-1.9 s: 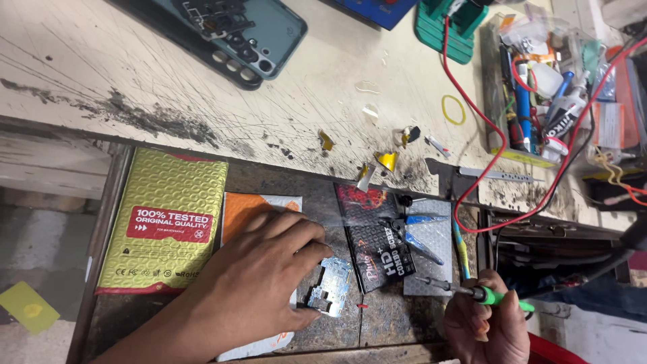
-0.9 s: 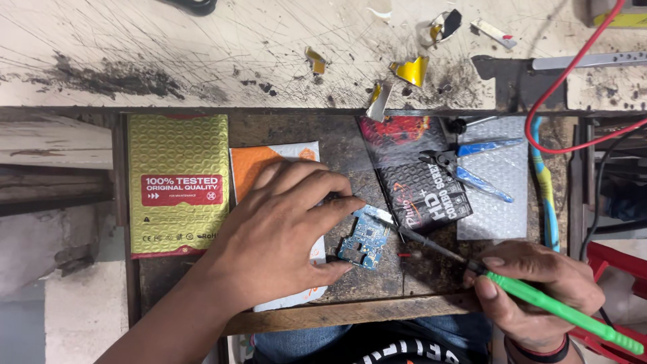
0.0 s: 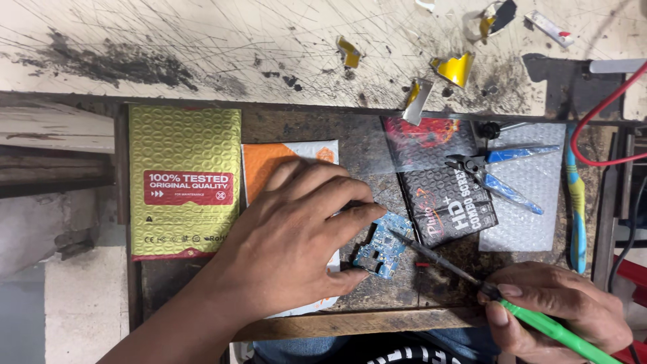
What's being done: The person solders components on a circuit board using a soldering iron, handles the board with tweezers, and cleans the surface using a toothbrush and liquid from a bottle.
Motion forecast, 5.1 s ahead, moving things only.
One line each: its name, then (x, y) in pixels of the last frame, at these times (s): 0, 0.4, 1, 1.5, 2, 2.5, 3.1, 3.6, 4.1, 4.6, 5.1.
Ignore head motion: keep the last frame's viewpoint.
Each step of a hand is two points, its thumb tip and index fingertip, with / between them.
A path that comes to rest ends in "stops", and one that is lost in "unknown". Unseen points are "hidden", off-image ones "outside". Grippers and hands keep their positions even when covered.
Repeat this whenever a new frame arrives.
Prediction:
right hand: (495, 295)/(507, 281) (487, 292)/(504, 280) (484, 297)/(499, 283) stops

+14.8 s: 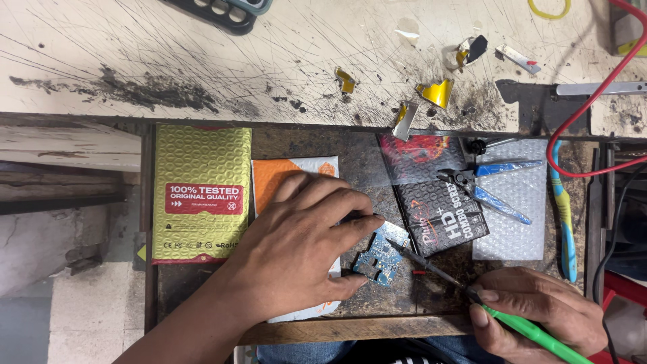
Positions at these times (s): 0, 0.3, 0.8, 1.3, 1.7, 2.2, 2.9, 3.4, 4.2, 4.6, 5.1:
small blue circuit board: (381, 253) (380, 253) (381, 253) (381, 253) (381, 254) (381, 253) (380, 253) (386, 250) (387, 237) stops
green-handled soldering iron: (488, 306) (487, 306) (487, 305) (487, 305) (488, 307) (487, 306) (487, 308) (492, 316) (478, 321) (461, 324) (449, 326)
left hand: (359, 288)/(375, 226) (359, 287)/(375, 224) (360, 288)/(375, 225) (361, 287)/(374, 226) (359, 288)/(374, 225) (360, 289)/(375, 226) (360, 289)/(374, 226) (373, 294)/(368, 219) (383, 282)/(368, 210) (385, 283)/(363, 216) (385, 281)/(360, 221)
right hand: (474, 300)/(489, 286) (473, 299)/(487, 286) (473, 296)/(489, 283) (473, 301)/(488, 287) (474, 302)/(487, 288) (474, 298)/(489, 287) (475, 299)/(488, 287) (481, 313)/(502, 300) (472, 317)/(488, 301) (456, 334)/(461, 311) (457, 327)/(451, 320)

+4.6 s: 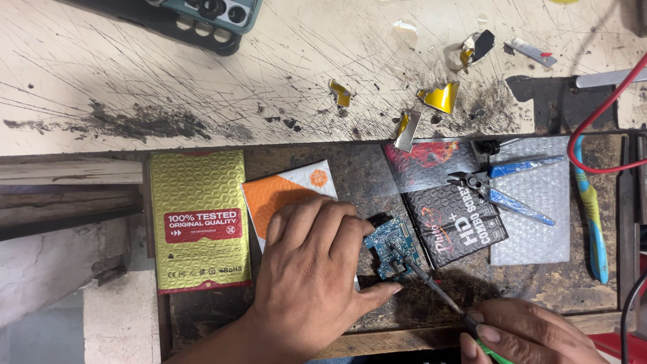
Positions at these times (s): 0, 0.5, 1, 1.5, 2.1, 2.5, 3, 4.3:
green-handled soldering iron: (477, 333) (466, 331) (459, 329) stops
right hand: (472, 343)/(477, 320) (474, 332)/(468, 325) (467, 339)/(459, 319) (469, 344)/(454, 321) (455, 343)/(452, 316) (451, 335)/(460, 315) (453, 341)/(450, 315) (449, 335)/(458, 315)

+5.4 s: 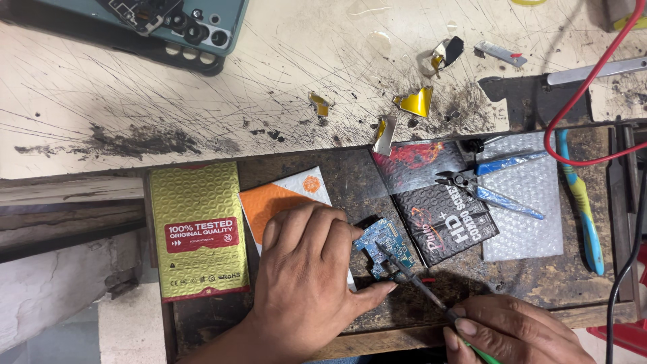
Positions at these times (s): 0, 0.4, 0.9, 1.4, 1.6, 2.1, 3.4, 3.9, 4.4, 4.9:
small blue circuit board: (383, 247) (386, 249) (390, 250) (388, 253) (386, 252) (401, 245) hidden (374, 199) (395, 262) (409, 272)
green-handled soldering iron: (458, 326) (504, 338) outside outside outside hidden hidden hidden hidden hidden
left hand: (385, 293)/(350, 234) (385, 293)/(352, 235) (385, 294)/(358, 222) (383, 296)/(359, 223) (380, 294)/(360, 222) (382, 277)/(377, 210) unknown
right hand: (455, 338)/(456, 315) (482, 350)/(482, 320) (543, 362)/(565, 356) (519, 353)/outside (531, 361)/(519, 359) outside unknown

